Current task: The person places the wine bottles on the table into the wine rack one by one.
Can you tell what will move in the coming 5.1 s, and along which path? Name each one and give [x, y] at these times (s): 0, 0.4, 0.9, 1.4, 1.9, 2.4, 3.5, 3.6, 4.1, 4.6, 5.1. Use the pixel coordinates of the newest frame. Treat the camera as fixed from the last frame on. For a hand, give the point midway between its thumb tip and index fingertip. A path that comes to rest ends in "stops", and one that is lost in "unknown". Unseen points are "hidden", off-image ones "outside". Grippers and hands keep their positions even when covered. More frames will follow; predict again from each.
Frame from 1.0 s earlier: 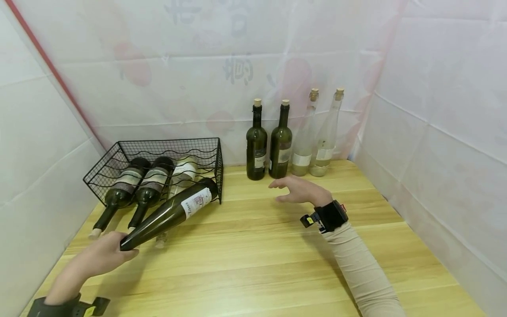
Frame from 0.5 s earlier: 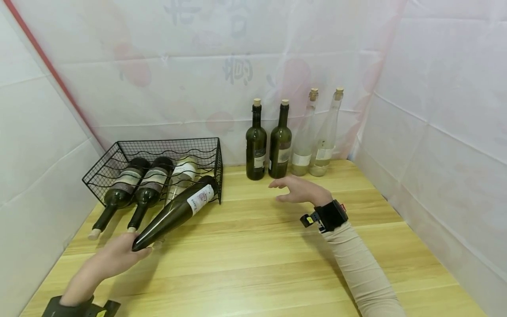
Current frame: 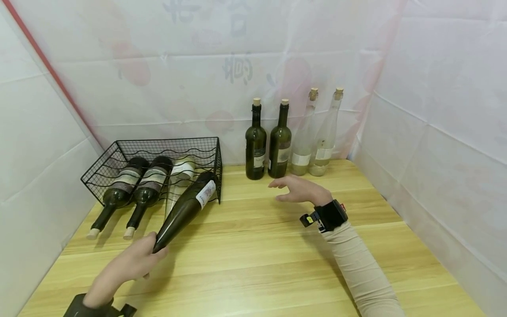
tapered dark green wine bottle: [185, 210] [193, 212] [197, 211] [201, 202] [203, 195] [205, 189] stops
left hand: [165, 255] [184, 259] [190, 260] [196, 244] [201, 235] [205, 224] [204, 224] [205, 225] [207, 228] stops

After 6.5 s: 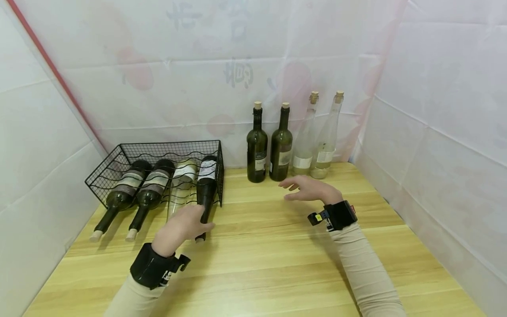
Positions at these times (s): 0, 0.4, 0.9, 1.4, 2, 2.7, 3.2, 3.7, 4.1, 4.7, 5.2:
clear corked bottle with white and yellow label: [328, 142] [328, 142] [328, 142] [328, 142] [327, 141] [331, 146] [322, 149] [301, 153] [284, 167] [272, 181] [268, 184]
left hand: [211, 227] [225, 230] [240, 247] [241, 253] [239, 253] [238, 251] [237, 251] [237, 250] [237, 249] [241, 237] [238, 218]
right hand: [285, 193] [293, 188] [311, 182] [330, 171] [325, 161] [325, 167] [323, 172] [317, 172] [317, 178] [313, 186] [308, 184]

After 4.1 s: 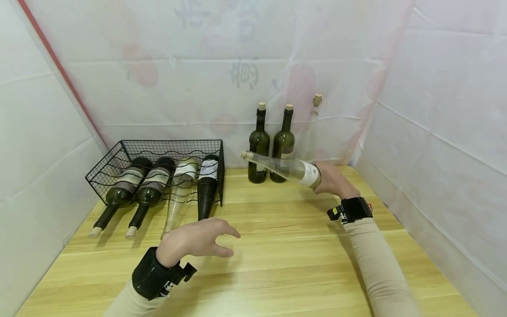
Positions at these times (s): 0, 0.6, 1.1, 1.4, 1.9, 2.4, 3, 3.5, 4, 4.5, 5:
clear corked bottle with white and yellow label: [287, 169] [275, 182] [270, 185] [268, 191] [264, 200] [264, 200] [263, 200] [260, 196] [246, 182] [226, 172] [198, 163]
left hand: [238, 250] [242, 238] [240, 219] [243, 201] [247, 207] [247, 210] [246, 207] [239, 205] [219, 199] [197, 194] [171, 185]
right hand: [318, 180] [314, 188] [310, 186] [307, 193] [302, 204] [299, 200] [295, 200] [298, 192] stops

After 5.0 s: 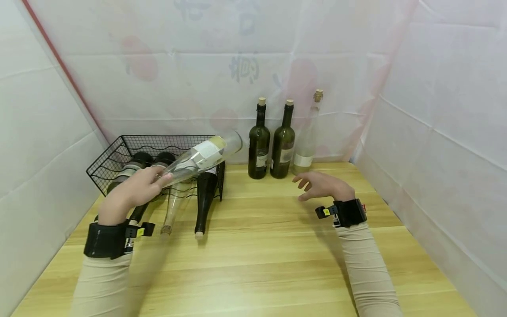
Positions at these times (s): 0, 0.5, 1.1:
clear corked bottle with white and yellow label: [196, 158] [162, 153] [134, 152]
left hand: [170, 180] [136, 175] [108, 178]

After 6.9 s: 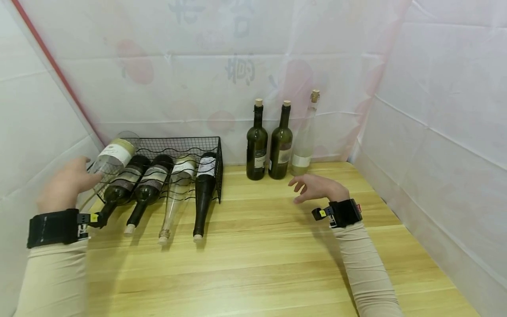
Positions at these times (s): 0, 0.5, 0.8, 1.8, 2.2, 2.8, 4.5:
left hand: [94, 169] [174, 179] [206, 199] [227, 218] unknown
right hand: [295, 195] [296, 194] [298, 192] [312, 179] [306, 171] [306, 164] [307, 173]

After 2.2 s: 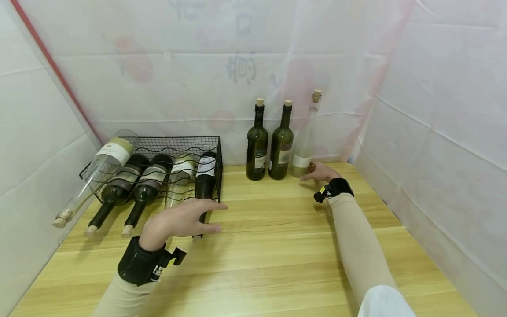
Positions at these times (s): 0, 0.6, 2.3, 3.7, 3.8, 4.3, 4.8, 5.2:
clear corked bottle with white label: [306, 141] [305, 142] [309, 147] [271, 168] [268, 171] [265, 174] [256, 185] [247, 194]
right hand: [306, 171] [307, 165] [307, 174] [308, 179] [306, 178] [301, 180] [296, 185] [287, 191]

